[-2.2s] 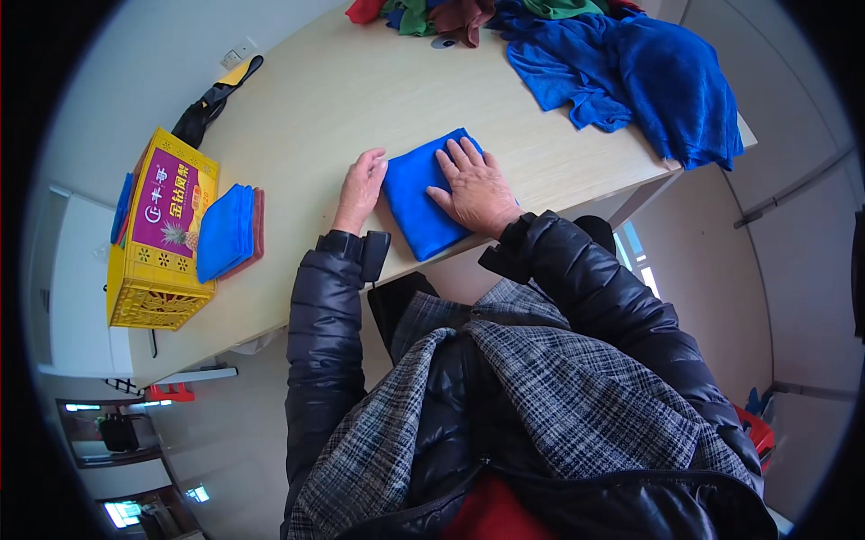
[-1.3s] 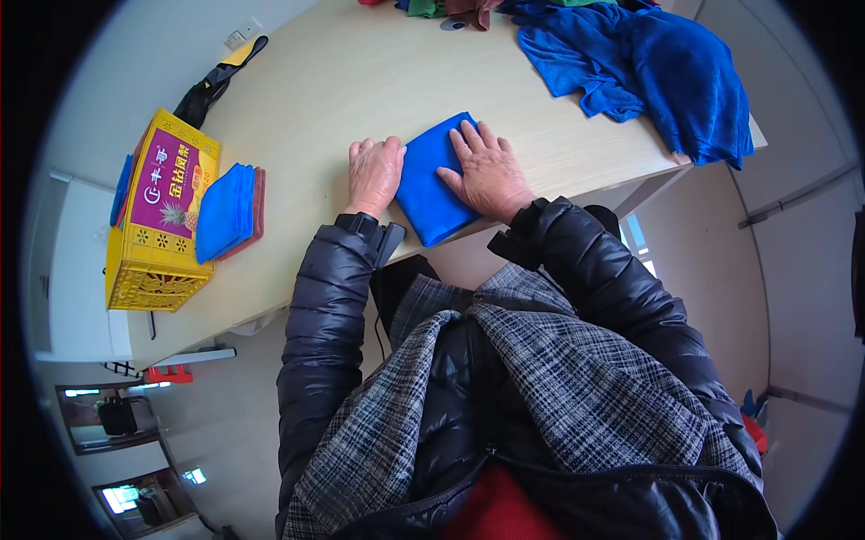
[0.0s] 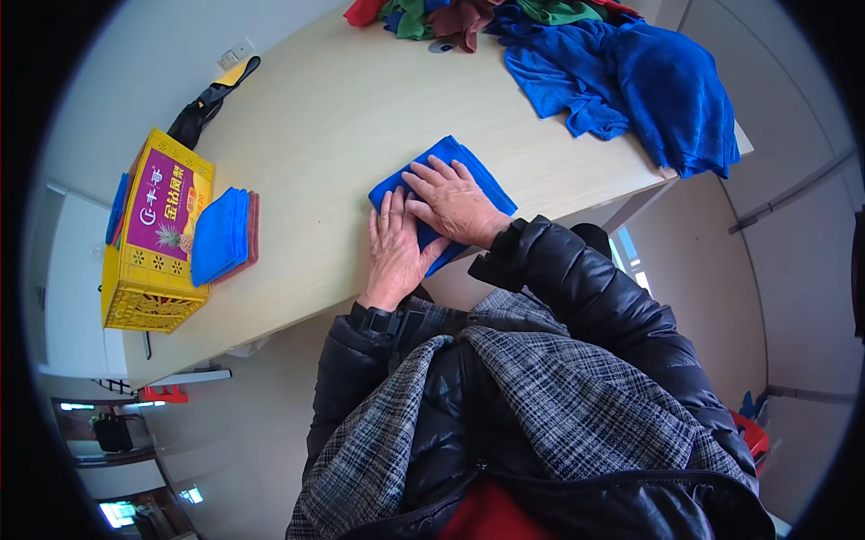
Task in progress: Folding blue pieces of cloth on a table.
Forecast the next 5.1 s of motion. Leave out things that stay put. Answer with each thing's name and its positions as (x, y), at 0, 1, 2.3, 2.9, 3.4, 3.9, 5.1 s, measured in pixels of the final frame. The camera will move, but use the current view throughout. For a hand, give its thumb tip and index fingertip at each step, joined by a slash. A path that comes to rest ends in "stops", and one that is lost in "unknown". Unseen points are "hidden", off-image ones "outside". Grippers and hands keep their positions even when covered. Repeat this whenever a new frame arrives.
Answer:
left hand: (449, 238)/(409, 193) (443, 219)/(408, 182) unknown
right hand: (411, 208)/(409, 176) (423, 204)/(425, 166) (434, 184)/(432, 155) (427, 219)/(421, 185) (475, 186)/(476, 154) (445, 211)/(440, 176) (423, 196)/(417, 162)

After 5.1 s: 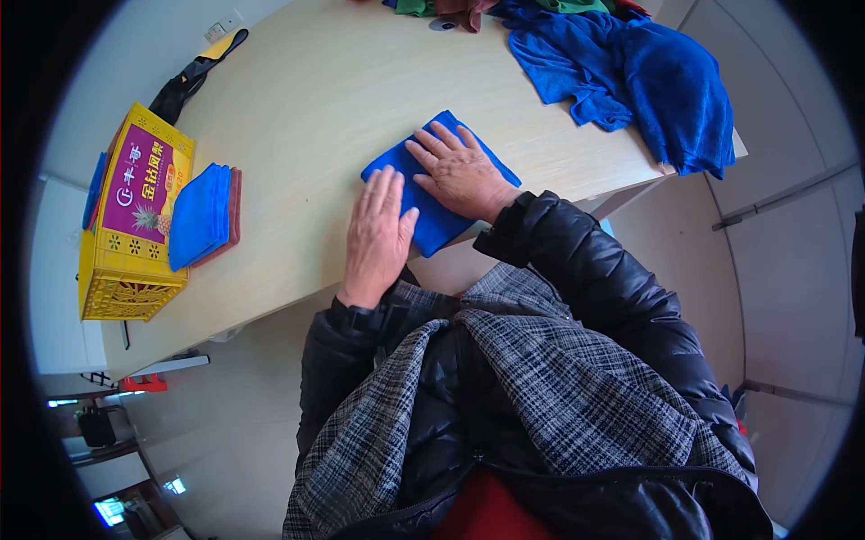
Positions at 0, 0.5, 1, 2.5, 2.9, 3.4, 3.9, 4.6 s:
left hand: (427, 223)/(410, 179) (426, 207)/(393, 168) (415, 194)/(384, 159) (440, 181)/(422, 153) (452, 182)/(426, 153) (451, 186)/(424, 155) (443, 179)/(418, 149) unknown
right hand: (421, 177)/(416, 142) (414, 177)/(411, 144) (445, 201)/(436, 164) (443, 180)/(441, 144) (452, 184)/(445, 147) (451, 187)/(443, 149) (443, 180)/(437, 145) unknown

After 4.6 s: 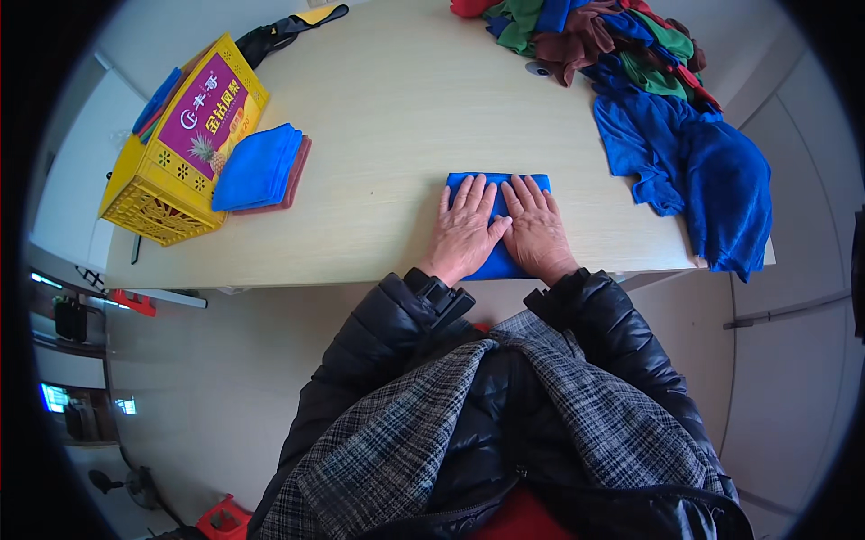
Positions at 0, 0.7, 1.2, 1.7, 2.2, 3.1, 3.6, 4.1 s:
folded blue cloth: (500, 224) (499, 225) (499, 223) (499, 224) (491, 220) (476, 218) (460, 223) (377, 287)

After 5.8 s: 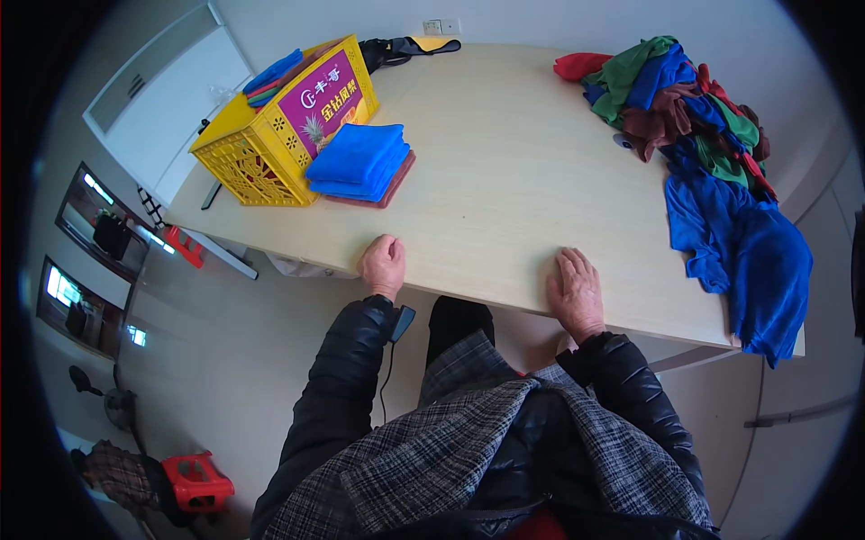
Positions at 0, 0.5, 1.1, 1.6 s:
left hand: (396, 240)/(392, 249) (398, 242)/(393, 252) (399, 257)/(397, 260) (330, 287)/(331, 291)

